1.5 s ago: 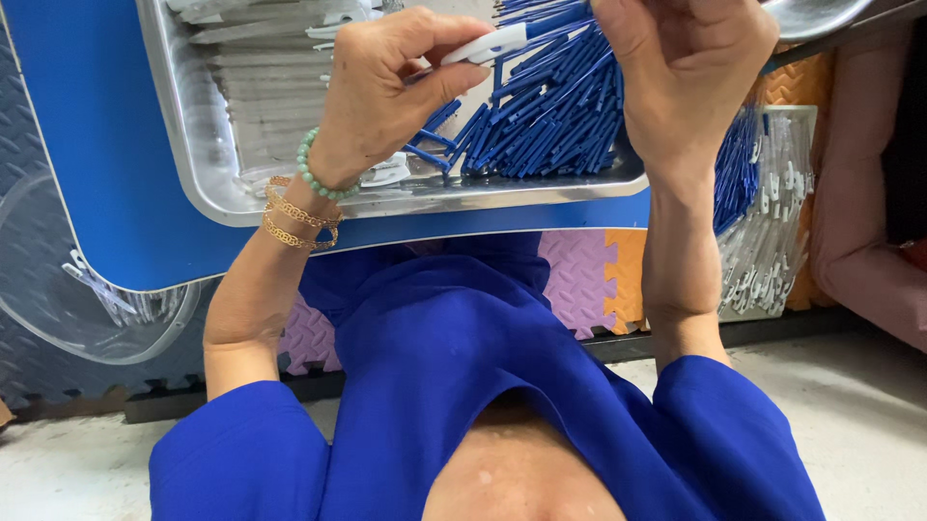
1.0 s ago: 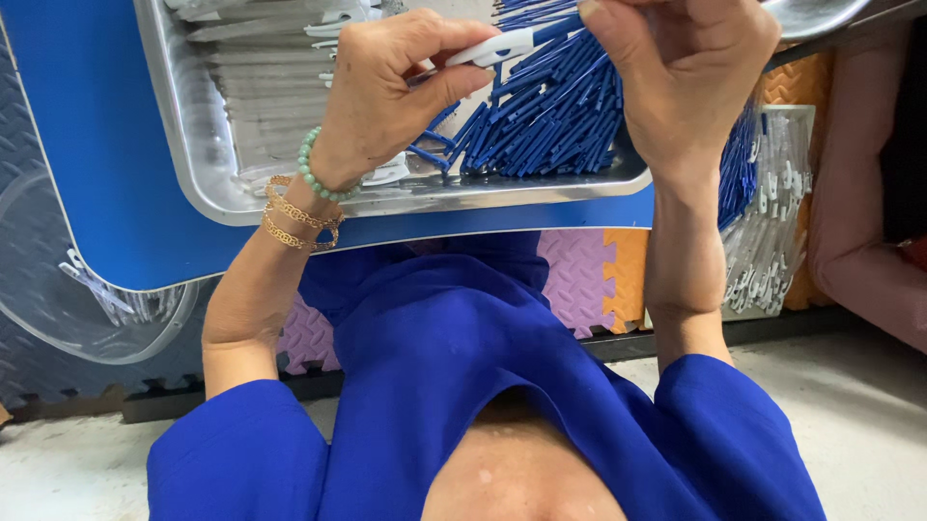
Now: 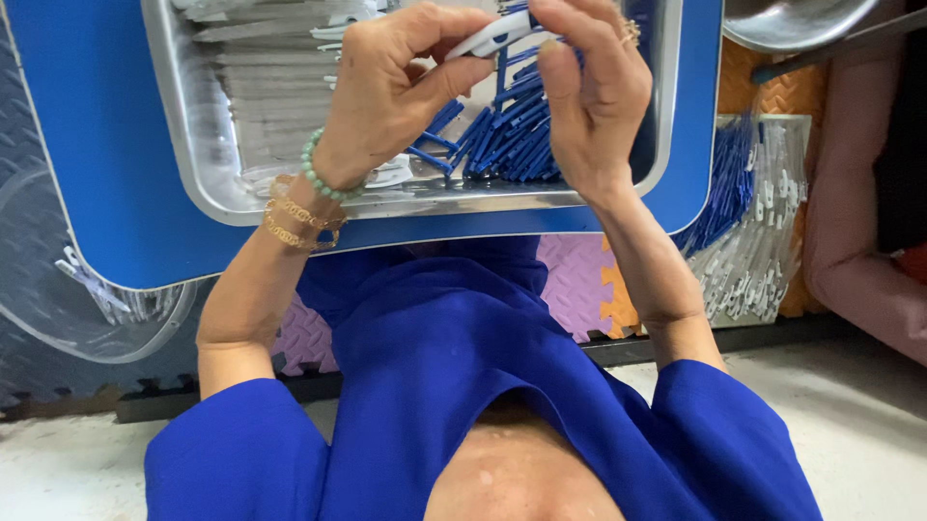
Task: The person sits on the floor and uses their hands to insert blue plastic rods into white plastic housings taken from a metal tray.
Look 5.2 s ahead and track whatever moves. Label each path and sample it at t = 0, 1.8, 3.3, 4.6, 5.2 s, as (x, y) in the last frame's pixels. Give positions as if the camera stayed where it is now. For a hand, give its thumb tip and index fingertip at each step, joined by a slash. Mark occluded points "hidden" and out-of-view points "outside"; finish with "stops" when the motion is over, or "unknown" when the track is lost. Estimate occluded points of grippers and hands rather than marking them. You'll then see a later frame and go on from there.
thin blue pen refill: hidden (571, 19) (549, 55) (533, 19) (513, 25)
left hand: (489, 61)/(496, 21) (435, 56)/(430, 85) (416, 1)/outside outside outside
right hand: (557, 48)/(545, 7) (606, 24)/(591, 15) (568, 64)/(561, 49) (548, 42)/(547, 31) (533, 47)/(531, 9)

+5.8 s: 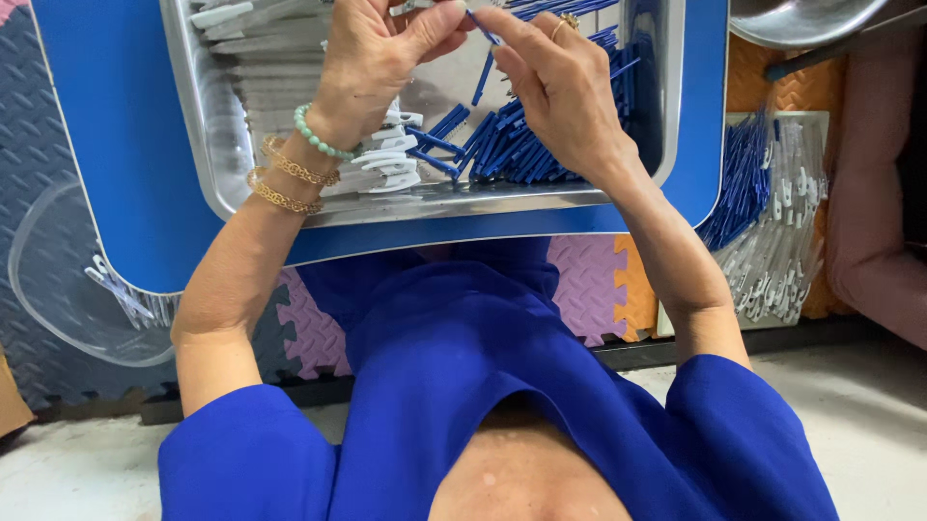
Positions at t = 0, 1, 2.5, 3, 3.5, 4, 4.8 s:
thin blue pen refill: (484, 29) (475, 51) (445, 45) (432, 57) (440, 48) (467, 64) hidden
white pen housing with clip: hidden hidden (389, 43) (375, 59) (374, 48) (420, 60) (431, 30)
left hand: (462, 10)/outside (365, 91)/(382, 89) (403, 54)/(413, 14) (401, 67)/(410, 40) (400, 64)/(409, 19) (436, 82)/(458, 50) (457, 52)/(474, 5)
right hand: (506, 47)/(488, 10) (497, 63)/(473, 49) (474, 58)/(453, 46) (467, 70)/(445, 59) (476, 57)/(454, 52) (512, 74)/(476, 60) outside

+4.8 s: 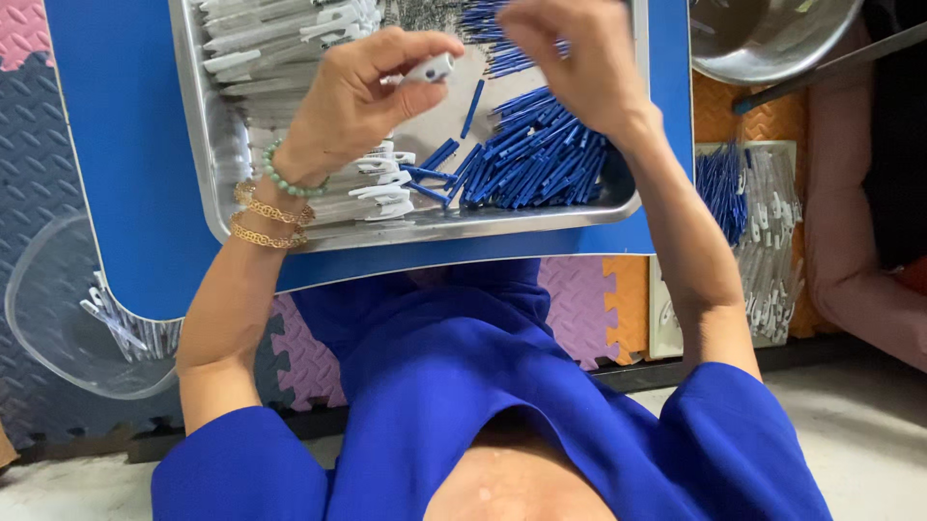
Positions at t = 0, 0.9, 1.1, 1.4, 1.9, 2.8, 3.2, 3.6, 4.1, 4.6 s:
white pen housing with clip: (420, 71) (371, 73) (408, 43) (442, 52) (452, 57) (463, 65) (464, 68) (475, 68) (482, 64) (466, 49)
thick blue plastic rod: (472, 109) (469, 99) (476, 65) (485, 68) (554, 31) (513, 43) (511, 51) (517, 55) (524, 48) hidden
left hand: (444, 90)/(459, 49) (404, 43)/(397, 24) (442, 61)/(440, 39) (476, 67)/(472, 62) (475, 76)/(482, 44) (475, 93)/(480, 51) (477, 94)/(477, 53) (489, 92)/(491, 59) (496, 91)/(495, 52) (479, 75)/(493, 53)
right hand: (508, 22)/(502, 19) (480, 105)/(488, 110) (507, 69)/(501, 63) (505, 64)/(498, 63) (564, 18)/(553, 52) (543, 14)/(537, 37) (533, 25)/(536, 49) (535, 32)/(547, 38) (552, 49)/(564, 36) (543, 46)/(532, 13)

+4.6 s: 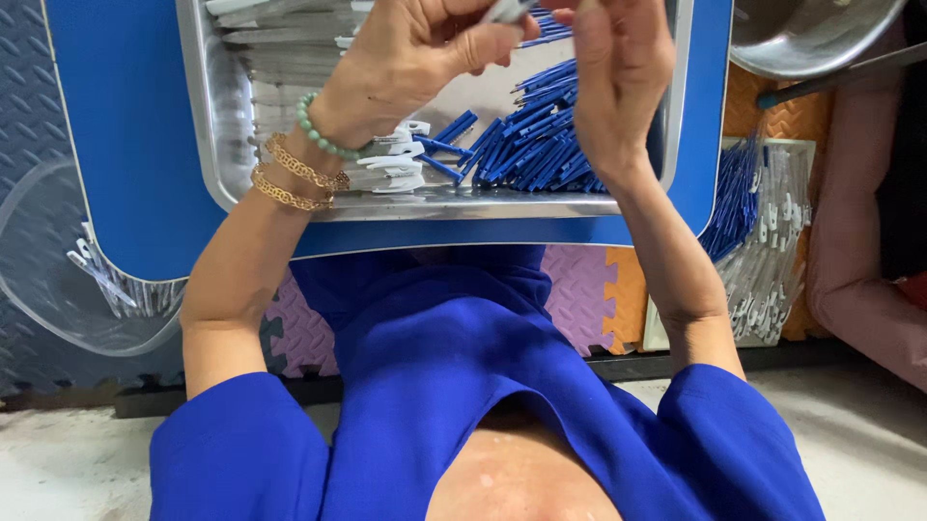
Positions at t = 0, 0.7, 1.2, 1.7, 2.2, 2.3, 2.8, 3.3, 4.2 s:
left hand: (517, 42)/(534, 19) outside/(374, 14) outside/(12, 226) (131, 233)/(127, 254) outside (19, 22)/outside (430, 44)/(443, 40) (424, 29)/(435, 35) outside
right hand: (593, 15)/outside (623, 23)/(604, 8) (574, 47)/(573, 31) (576, 44)/(573, 17) (577, 40)/(563, 30) (582, 39)/(568, 32) (595, 21)/(593, 27) (584, 27)/(595, 26) (589, 28)/(591, 30)

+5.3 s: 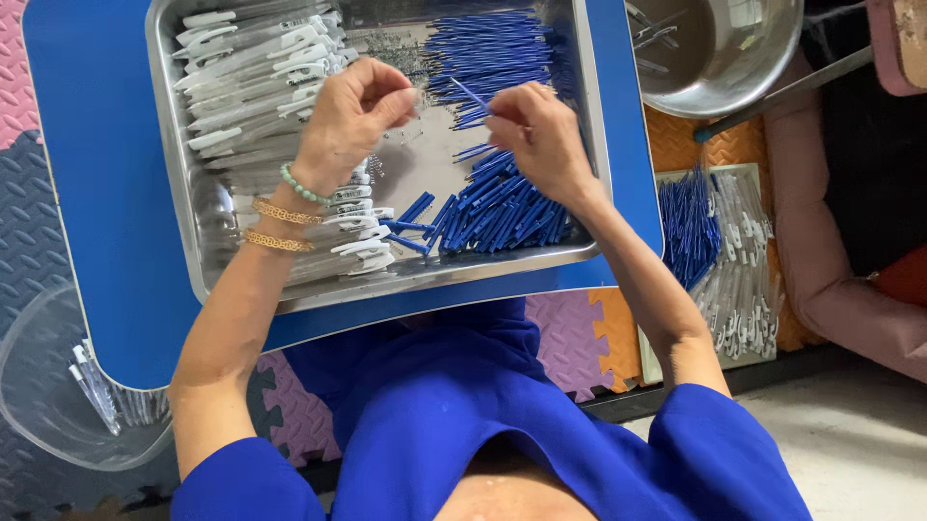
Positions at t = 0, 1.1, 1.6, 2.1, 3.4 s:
thin blue pen refill: (475, 98) (455, 92) (461, 86) (466, 103) (420, 108)
small metal spring: (417, 98) (427, 112) (430, 117) (429, 121) (390, 93)
left hand: (419, 100)/(411, 93) (431, 131)/(440, 106) (431, 129)/(430, 104) (427, 138)/(430, 116) (369, 85)/(382, 82)
right hand: (494, 118)/(495, 115) (438, 127)/(444, 129) (442, 122)/(452, 122) (425, 135)/(448, 119) (439, 130)/(429, 116)

